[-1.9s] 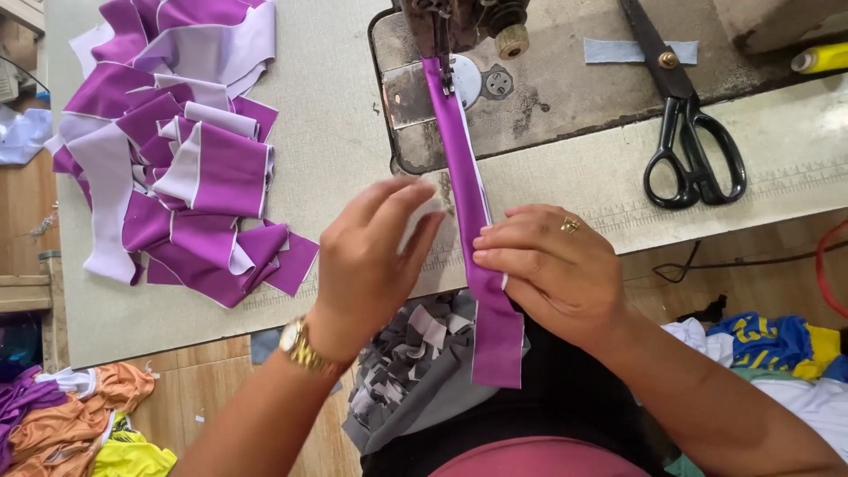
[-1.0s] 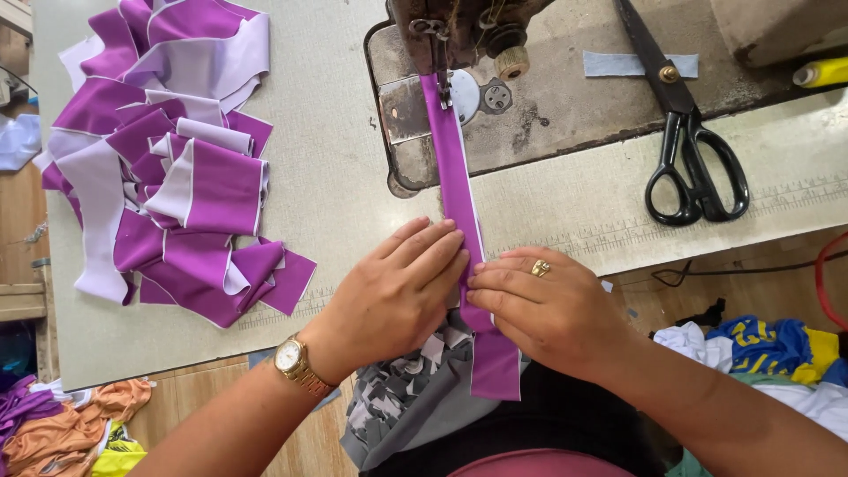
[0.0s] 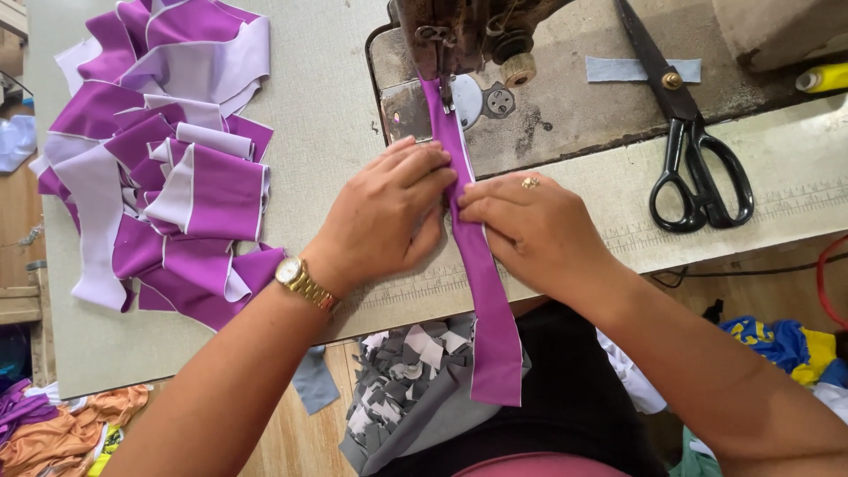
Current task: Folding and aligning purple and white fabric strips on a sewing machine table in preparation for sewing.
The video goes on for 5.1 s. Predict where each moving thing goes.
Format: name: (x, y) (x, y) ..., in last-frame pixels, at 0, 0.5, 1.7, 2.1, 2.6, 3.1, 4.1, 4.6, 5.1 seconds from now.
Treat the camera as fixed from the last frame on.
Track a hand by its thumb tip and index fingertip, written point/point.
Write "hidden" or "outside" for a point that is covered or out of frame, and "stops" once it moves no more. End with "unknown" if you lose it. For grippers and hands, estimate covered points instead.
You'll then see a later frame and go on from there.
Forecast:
long folded purple and white fabric strip: (469, 236) (458, 215) (458, 234) (459, 252) (466, 245) (471, 230) (464, 218) (461, 213) (470, 219)
left hand: (441, 210)/(457, 178) (406, 96)/(425, 36) (449, 289)/(464, 294) (455, 346)/(480, 357) (465, 343)/(484, 364) (466, 200)/(467, 193) (461, 265)/(469, 229) (441, 186)/(455, 153) (437, 300)/(446, 275)
right hand: (481, 210)/(467, 217) (464, 212)/(454, 208) (489, 393)/(502, 384) (502, 304)/(518, 304) (484, 330)/(463, 321) (488, 317)/(473, 318) (487, 287)/(466, 287) (478, 209)/(452, 212) (485, 297)/(506, 294)

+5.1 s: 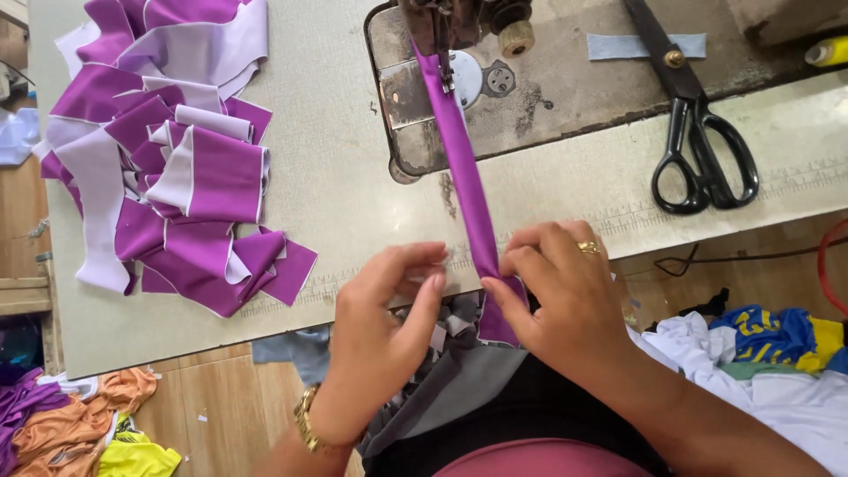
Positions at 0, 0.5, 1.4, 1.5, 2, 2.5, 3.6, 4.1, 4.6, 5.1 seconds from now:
long folded purple and white fabric strip: (470, 199) (470, 211) (465, 222) (469, 220) (462, 187) (464, 187) (462, 183) (459, 179) (465, 186) (458, 231)
left hand: (437, 278)/(446, 253) (445, 274)/(466, 245) (475, 298)/(504, 315) (485, 310)/(505, 331) (436, 187)/(451, 137) (445, 223)/(466, 178) (440, 263)/(467, 218) (429, 183)/(452, 143) (489, 263)/(464, 266) (465, 311)/(448, 260)
right hand: (486, 277)/(506, 274) (476, 375)/(475, 367) (497, 299)/(470, 286) (494, 297)/(469, 286) (486, 282)/(470, 284) (477, 296)/(468, 288) (486, 265)/(470, 265) (474, 191)/(459, 196) (496, 276)/(486, 257) (525, 315)/(534, 282)

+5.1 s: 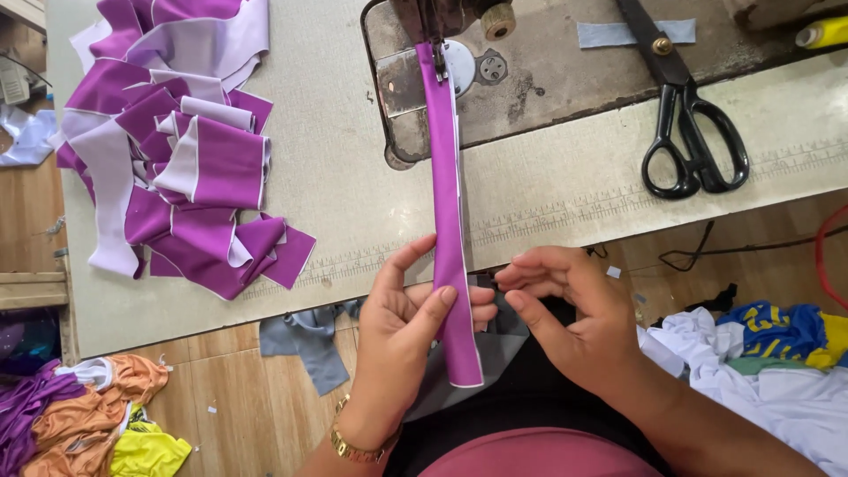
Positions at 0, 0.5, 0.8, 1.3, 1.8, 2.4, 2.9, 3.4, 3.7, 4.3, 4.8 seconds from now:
long folded purple and white fabric strip: (447, 215) (456, 217) (459, 184) (452, 183) (459, 190) (453, 175) (453, 181) (458, 164) (458, 156) (451, 178) (447, 158)
left hand: (452, 290)/(438, 243) (463, 305)/(448, 244) (432, 261)/(430, 233) (430, 185)/(442, 151) (451, 180)/(455, 159) (434, 159)/(449, 131) (432, 172)/(447, 141) (455, 213)/(435, 218) (456, 234)/(444, 242) (468, 280)/(435, 244) (470, 283)/(429, 270)
right hand: (511, 294)/(520, 262) (480, 295)/(461, 278) (484, 273)/(465, 268) (471, 281)/(458, 275) (471, 272)/(466, 277) (477, 239)/(459, 245) (471, 230)/(458, 225) (466, 212)/(458, 209) (475, 213)/(457, 208) (484, 205)/(483, 188) (474, 269)/(460, 256)

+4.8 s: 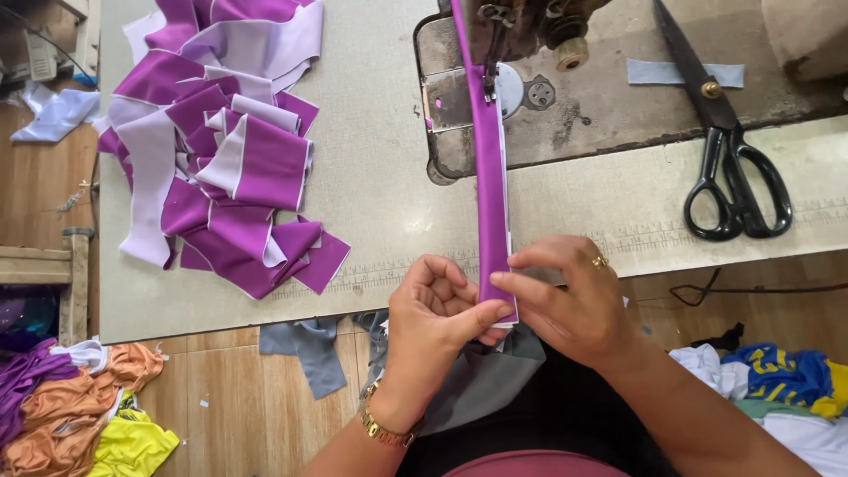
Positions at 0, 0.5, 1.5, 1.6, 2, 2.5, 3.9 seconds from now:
long folded purple and white fabric strip: (492, 179) (497, 177) (492, 171) (490, 172) (488, 169) (490, 168) (483, 127)
left hand: (504, 305)/(461, 288) (483, 306)/(493, 286) (517, 329)/(491, 281) (480, 264)/(472, 239) (477, 240)/(494, 205) (470, 197)/(487, 162) (473, 175)/(487, 153)
right hand: (508, 290)/(497, 277) (514, 283)/(500, 283) (517, 305)/(497, 295) (506, 301)/(496, 297) (508, 311)/(496, 304) (511, 313)/(498, 305) (501, 218)/(497, 214)

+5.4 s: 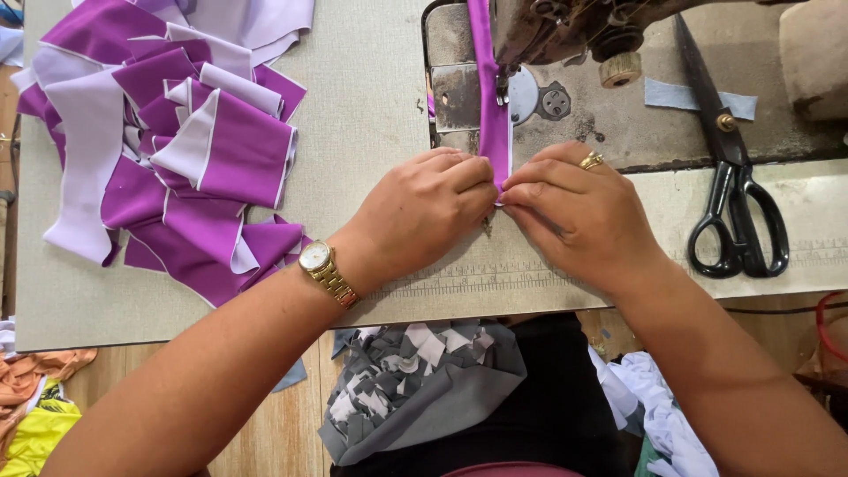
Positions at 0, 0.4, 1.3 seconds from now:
long folded purple and white fabric strip: (493, 113) (488, 94) (486, 68)
left hand: (494, 193)/(479, 200) (489, 165)/(490, 170) (495, 179)/(493, 128)
right hand: (499, 198)/(501, 195) (509, 176)/(500, 170) (510, 179)/(510, 136)

